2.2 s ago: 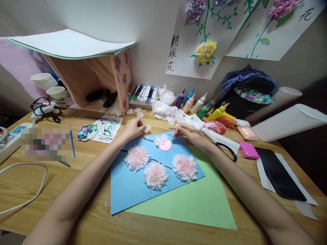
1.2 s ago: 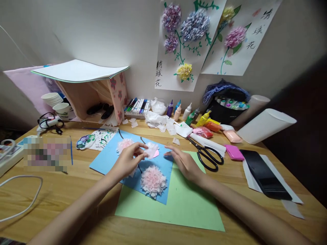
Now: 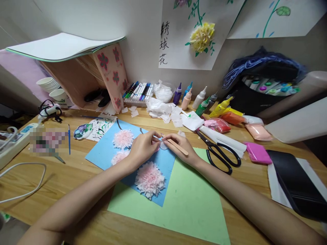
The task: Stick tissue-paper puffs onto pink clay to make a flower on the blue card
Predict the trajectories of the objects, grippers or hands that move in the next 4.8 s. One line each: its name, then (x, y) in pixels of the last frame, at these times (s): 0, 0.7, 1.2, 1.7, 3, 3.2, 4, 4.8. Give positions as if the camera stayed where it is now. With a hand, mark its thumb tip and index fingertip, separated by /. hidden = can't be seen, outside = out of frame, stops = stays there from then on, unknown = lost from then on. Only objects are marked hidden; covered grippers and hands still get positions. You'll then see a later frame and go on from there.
peach sculpting tool: (177, 146) (173, 142) (173, 143) (187, 138) (156, 131) (161, 134) (170, 136) (168, 140)
small white tissue square: (163, 145) (159, 139) (158, 141) (156, 136) (145, 138) (145, 138) (145, 138) hidden
left hand: (158, 143)/(161, 139) (156, 140)/(158, 139) (153, 139)/(152, 141) (152, 138)/(153, 140) (143, 133)/(153, 132) stops
right hand: (166, 141)/(162, 141) (164, 140)/(162, 139) (164, 142)/(162, 141) (173, 129)/(166, 135) (147, 129)/(155, 139) (149, 130)/(156, 140) (163, 127)/(165, 143) (160, 133)/(163, 146)

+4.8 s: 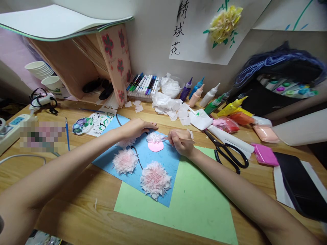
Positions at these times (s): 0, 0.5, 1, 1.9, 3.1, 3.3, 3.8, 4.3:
peach sculpting tool: (179, 140) (181, 139) (181, 136) (177, 137) (200, 138) (199, 141) (198, 141) (203, 142)
left hand: (149, 130)/(159, 128) (148, 130)/(159, 128) (148, 130)/(158, 128) (148, 130)/(158, 128) (148, 128)/(159, 127) (156, 127)/(162, 122) (178, 136)/(176, 133) (178, 138)/(176, 138)
right hand: (172, 132)/(172, 145) (174, 130)/(173, 145) (174, 127)/(173, 143) (168, 129)/(171, 144) (191, 133)/(195, 131) (191, 134)/(193, 135) (189, 134)/(192, 133) (189, 137)/(195, 135)

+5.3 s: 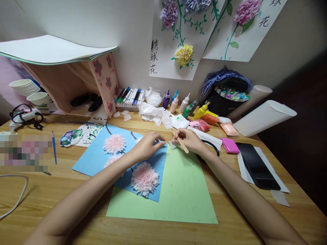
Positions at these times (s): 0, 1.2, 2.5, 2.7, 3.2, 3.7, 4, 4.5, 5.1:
peach sculpting tool: (181, 143) (155, 147) (162, 146) (162, 145) (155, 132) (163, 141) (165, 142) (162, 143) (162, 141)
small white tissue square: (172, 145) (145, 143) (144, 143) (144, 143) hidden hidden hidden hidden hidden
left hand: (166, 143)/(165, 142) (134, 137)/(140, 136) (133, 138)/(139, 136) (133, 139)/(139, 137) (132, 139)/(139, 137) (131, 139)/(138, 137) stops
right hand: (171, 144)/(176, 139) (149, 145)/(152, 144) (157, 142)/(157, 152) (156, 142)/(155, 151) (149, 126)/(151, 141) (159, 133)/(158, 147) (161, 135)/(159, 148) (157, 137)/(157, 149) (156, 134)/(157, 147)

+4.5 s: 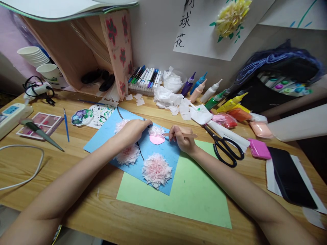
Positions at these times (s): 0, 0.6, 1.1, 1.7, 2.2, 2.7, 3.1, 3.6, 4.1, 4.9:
peach sculpting tool: (180, 135) (180, 133) (177, 133) (157, 119) (170, 119) (182, 119) (187, 130) (181, 134) (182, 136) (185, 133)
small white tissue square: hidden hidden hidden hidden (175, 109) (174, 109) (171, 129) (168, 132) (167, 131) (162, 131)
left hand: (142, 127)/(150, 124) (141, 127)/(150, 124) (141, 128)/(150, 125) (141, 128)/(149, 126) (138, 129)/(149, 126) (137, 128)/(149, 125) (148, 124)/(151, 121) (161, 135)/(163, 132) (162, 128)/(160, 129) (159, 129)/(159, 129)
right hand: (175, 127)/(172, 141) (175, 124)/(172, 139) (171, 124)/(169, 138) (146, 117)/(159, 129) (182, 113)/(179, 116) (179, 111)/(175, 113) (176, 128)/(177, 128) (175, 132)/(175, 132) (175, 135)/(176, 136) (184, 124)/(175, 139)

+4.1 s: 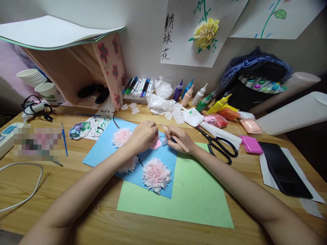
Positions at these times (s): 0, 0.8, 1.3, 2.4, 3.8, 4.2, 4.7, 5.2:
peach sculpting tool: (177, 140) (179, 137) (175, 139) (170, 130) (188, 125) (175, 124) (167, 140) (173, 140)
small white tissue square: (162, 137) (157, 137) (153, 137) hidden hidden hidden hidden hidden
small white tissue square: hidden hidden hidden hidden (166, 115) (166, 118) (152, 136) (151, 137)
left hand: (157, 134)/(156, 135) (154, 135)/(154, 135) (149, 127)/(151, 124) (145, 129)/(153, 122) stops
right hand: (170, 140)/(171, 140) (176, 129)/(171, 143) (168, 133)/(164, 143) (164, 121)/(164, 137) (175, 115)/(172, 124) (168, 119)/(169, 120) (158, 140)/(161, 138) (172, 131)/(170, 146)

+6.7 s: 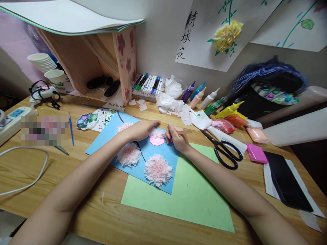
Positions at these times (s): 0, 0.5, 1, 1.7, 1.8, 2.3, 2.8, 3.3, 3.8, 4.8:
peach sculpting tool: (177, 133) (179, 133) (178, 133) (177, 133) (177, 133) (176, 135) (173, 128) (160, 117) (192, 118) (187, 127)
right hand: (169, 123)/(170, 138) (174, 123)/(174, 140) (171, 123)/(173, 139) (170, 124)/(171, 139) (170, 124)/(171, 140) (169, 126)/(170, 141) (165, 120)/(168, 135) (155, 115)/(157, 128) (180, 110)/(179, 121) (174, 126)/(179, 126)

